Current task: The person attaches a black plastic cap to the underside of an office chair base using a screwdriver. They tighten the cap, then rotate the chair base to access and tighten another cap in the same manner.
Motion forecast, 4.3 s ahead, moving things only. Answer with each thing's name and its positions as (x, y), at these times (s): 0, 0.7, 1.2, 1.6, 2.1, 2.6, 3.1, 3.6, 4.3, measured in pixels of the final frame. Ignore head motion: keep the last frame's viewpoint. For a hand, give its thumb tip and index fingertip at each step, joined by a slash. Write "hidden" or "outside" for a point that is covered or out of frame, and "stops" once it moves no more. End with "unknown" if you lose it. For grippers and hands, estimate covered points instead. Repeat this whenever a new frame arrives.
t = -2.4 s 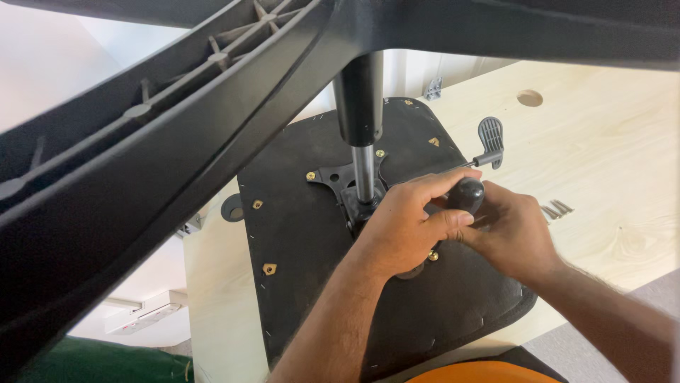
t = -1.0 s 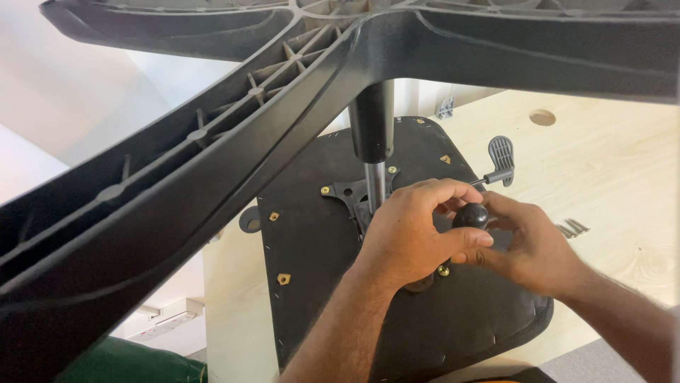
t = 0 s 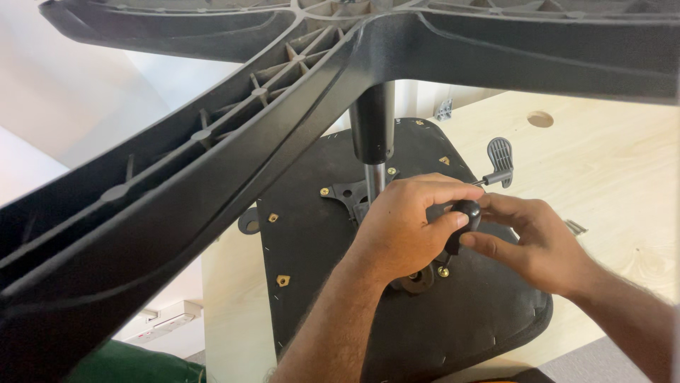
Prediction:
left hand: (465, 220)/(481, 193) (485, 235)/(463, 206) (462, 223)/(474, 200) (471, 225)/(468, 201) (480, 232)/(465, 194) (461, 226)/(475, 200) (468, 231)/(473, 204) (465, 227)/(474, 196) (480, 233)/(464, 202)
right hand: (467, 243)/(456, 214) (459, 241)/(463, 208) (465, 237)/(455, 213) (465, 246)/(462, 204) (463, 244)/(462, 215) (468, 247)/(454, 216) (456, 243)/(461, 215) (464, 247)/(454, 217) (453, 250)/(460, 212)

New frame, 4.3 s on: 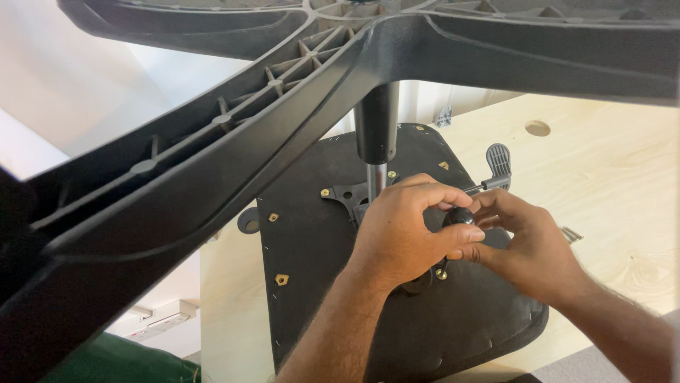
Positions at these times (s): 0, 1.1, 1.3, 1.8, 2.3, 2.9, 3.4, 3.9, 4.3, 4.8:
left hand: (483, 238)/(467, 207) (480, 242)/(465, 207) (483, 242)/(463, 208) (458, 229)/(473, 199) (469, 231)/(472, 203) (467, 231)/(473, 193) (468, 226)/(473, 201) (470, 225)/(479, 200) (477, 227)/(480, 201) (484, 227)/(475, 200)
right hand: (454, 255)/(462, 217) (454, 251)/(463, 208) (457, 248)/(466, 213) (461, 244)/(458, 210) (456, 254)/(461, 211) (462, 245)/(460, 213) (456, 248)/(461, 219) (462, 246)/(460, 220) (462, 247)/(465, 212) (464, 246)/(474, 205)

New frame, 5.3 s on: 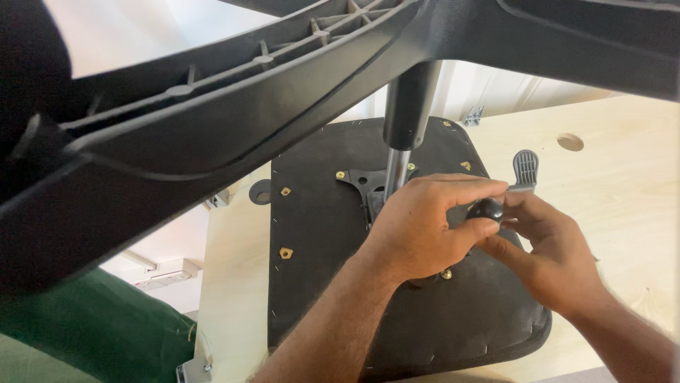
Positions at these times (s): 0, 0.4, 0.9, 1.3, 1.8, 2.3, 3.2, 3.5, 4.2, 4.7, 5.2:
left hand: (495, 227)/(506, 189) (489, 220)/(502, 198) (499, 228)/(498, 203) (497, 228)/(501, 187) (482, 220)/(496, 200) (495, 230)/(486, 209) (481, 221)/(485, 202) (493, 226)/(485, 203) (480, 221)/(498, 196) (486, 223)/(492, 202) (499, 231)/(485, 204)
right hand: (481, 239)/(484, 209) (475, 245)/(478, 209) (474, 247)/(486, 208) (482, 240)/(488, 207) (478, 244)/(480, 206) (471, 241)/(485, 208) (470, 249)/(485, 204) (467, 248)/(486, 204) (477, 238)/(478, 204) (471, 247)/(481, 202) (471, 241)/(477, 213)

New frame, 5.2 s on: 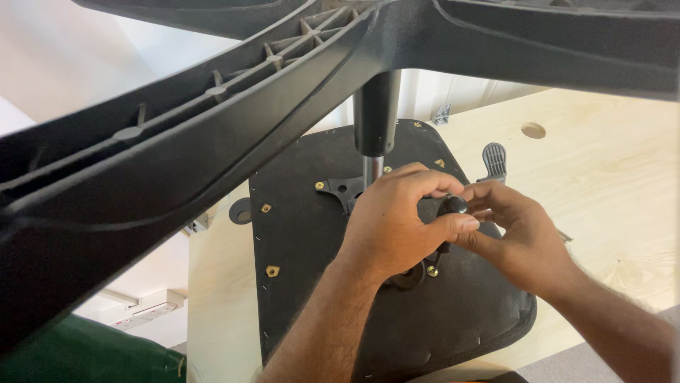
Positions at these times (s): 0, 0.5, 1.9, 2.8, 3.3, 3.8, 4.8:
left hand: (474, 224)/(459, 198) (453, 210)/(463, 191) (461, 221)/(465, 200) (478, 228)/(455, 203) (476, 235)/(440, 203) (453, 219)/(463, 194) (481, 231)/(441, 201)
right hand: (451, 234)/(454, 207) (455, 231)/(447, 200) (457, 237)/(445, 212) (456, 255)/(455, 211) (459, 240)/(450, 204) (455, 236)/(446, 207) (453, 245)/(458, 203)

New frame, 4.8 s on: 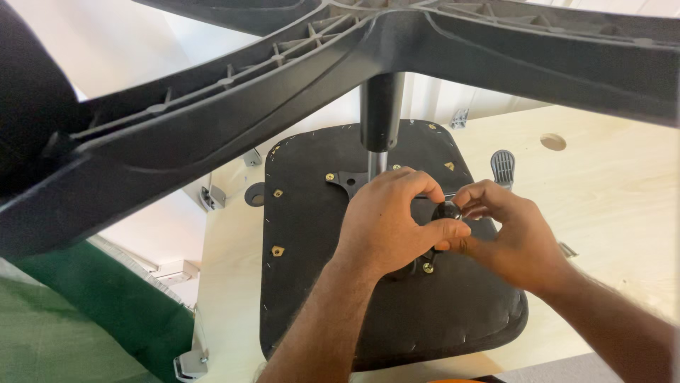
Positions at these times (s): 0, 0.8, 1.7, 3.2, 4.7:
left hand: (465, 234)/(432, 203) (449, 236)/(438, 157) (464, 247)/(438, 163) (461, 243)/(431, 152) (450, 234)/(430, 146)
right hand: (444, 248)/(453, 207) (458, 235)/(448, 202) (448, 231)/(446, 198) (456, 225)/(445, 202) (457, 225)/(446, 195)

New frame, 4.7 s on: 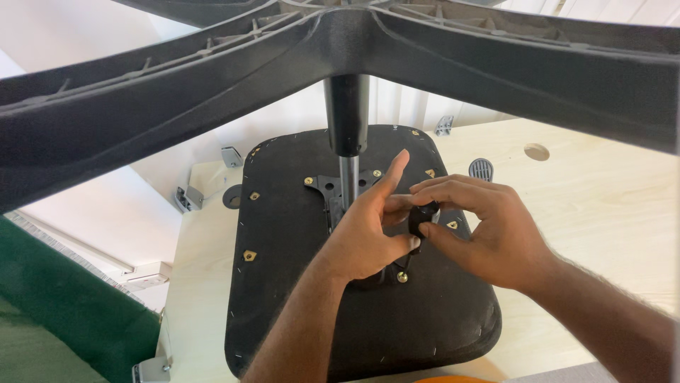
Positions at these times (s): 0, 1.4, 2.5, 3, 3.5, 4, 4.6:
left hand: (419, 239)/(402, 149) (428, 246)/(404, 150) (436, 246)/(406, 155) (430, 237)/(404, 155) (435, 246)/(406, 158) (430, 236)/(406, 154) (426, 232)/(397, 153)

